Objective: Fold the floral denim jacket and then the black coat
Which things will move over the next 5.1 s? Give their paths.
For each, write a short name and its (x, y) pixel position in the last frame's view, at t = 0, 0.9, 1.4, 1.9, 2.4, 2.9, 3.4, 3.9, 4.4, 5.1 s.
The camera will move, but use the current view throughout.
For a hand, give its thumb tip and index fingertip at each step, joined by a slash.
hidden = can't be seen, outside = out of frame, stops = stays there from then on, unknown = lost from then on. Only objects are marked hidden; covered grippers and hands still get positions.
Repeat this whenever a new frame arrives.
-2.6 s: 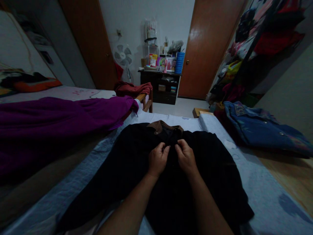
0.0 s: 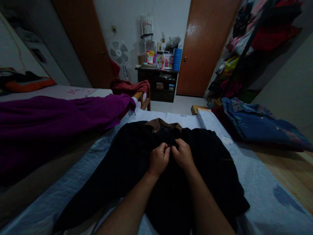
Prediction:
right hand: (174, 146)/(172, 148) (174, 147)/(172, 148) (167, 146)/(172, 147) (171, 146)/(173, 147) (171, 146)/(172, 148) (171, 146)/(173, 149) (171, 147)/(173, 150) (172, 147)/(173, 149) (176, 140)/(176, 148) (177, 144)/(179, 130)

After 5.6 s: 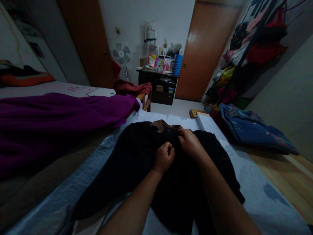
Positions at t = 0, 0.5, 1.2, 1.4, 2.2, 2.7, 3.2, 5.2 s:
black coat with brown collar: (174, 167) (175, 167) (177, 167) (177, 168) (178, 169) (170, 169) (167, 174) (160, 174)
left hand: (172, 148)/(172, 152) (173, 149)/(172, 152) (175, 150)/(176, 142) (181, 154)/(179, 141) (180, 154)/(180, 145) (169, 144)/(170, 141) (179, 145)/(164, 131) (141, 148)/(141, 138)
right hand: (179, 136)/(176, 132) (176, 131)/(176, 131) (177, 126)/(177, 123) (177, 125)/(175, 122) (211, 146)/(209, 136) (196, 191)/(178, 182) (181, 202)/(169, 195) unknown

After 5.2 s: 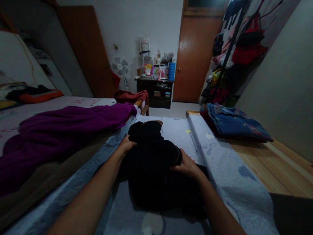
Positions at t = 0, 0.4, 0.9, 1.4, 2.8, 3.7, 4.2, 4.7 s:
black coat with brown collar: (154, 164) (162, 162) (184, 155) (179, 153) (151, 148) stops
left hand: (138, 144)/(137, 137) (150, 134)/(149, 125) (171, 133)/(170, 129) (169, 154)/(163, 136) (160, 201)/(173, 164) (140, 131)/(142, 130) (146, 145)/(147, 141) (137, 145)/(139, 141)

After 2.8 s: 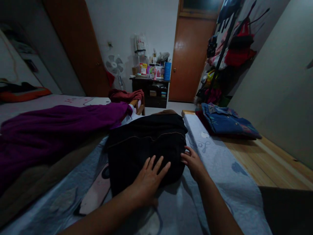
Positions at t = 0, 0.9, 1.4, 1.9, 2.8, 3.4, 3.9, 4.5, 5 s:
black coat with brown collar: (148, 148) (148, 146) (149, 146) (147, 147) (152, 148) (156, 148) (158, 153) (157, 154) (155, 154)
left hand: (157, 200)/(170, 163) (136, 131)/(138, 130) (142, 144)/(144, 140) (133, 145)/(135, 141) (145, 185)/(148, 156) (135, 171)/(149, 155) (134, 174)/(141, 156) (122, 177)/(134, 156) (115, 185)/(131, 165)

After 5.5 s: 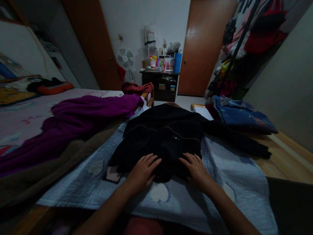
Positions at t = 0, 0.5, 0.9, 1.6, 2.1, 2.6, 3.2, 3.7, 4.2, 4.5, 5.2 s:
black coat with brown collar: (165, 138) (168, 139) (167, 140) (167, 139) (167, 139) (168, 143) (167, 146) (167, 146) (168, 145) (168, 147) (171, 149)
left hand: (150, 173)/(161, 160) (157, 153)/(161, 152) (156, 169)/(161, 167) (155, 172)/(159, 167) (159, 174)/(162, 174) (149, 180)/(156, 170) (123, 171)/(121, 151) (118, 159)/(116, 148) (116, 151)/(107, 138) (119, 151)/(115, 140) (114, 160)/(123, 149)
right hand: (188, 176)/(179, 160) (202, 158)/(199, 157) (179, 175)/(176, 171) (174, 173)/(172, 165) (201, 169)/(194, 169) (204, 179)/(198, 175) (230, 170)/(224, 162) (228, 178)/(220, 161) (241, 173)/(233, 159) (240, 176)/(232, 164) (238, 174)/(226, 164)

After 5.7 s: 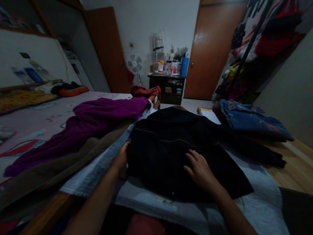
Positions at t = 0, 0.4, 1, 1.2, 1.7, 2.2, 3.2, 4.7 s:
left hand: (135, 145)/(134, 141) (149, 152)/(142, 139) (127, 124)/(130, 120) (138, 126)/(139, 125) (151, 159)/(158, 155) (139, 164)/(145, 161) (174, 169)/(177, 171) (182, 149)/(182, 138)
right hand: (187, 166)/(186, 155) (178, 167)/(180, 155) (178, 167)/(180, 155) (178, 167)/(180, 155) (181, 171)/(182, 158) (223, 154)/(223, 150) (217, 139)/(216, 145) unknown

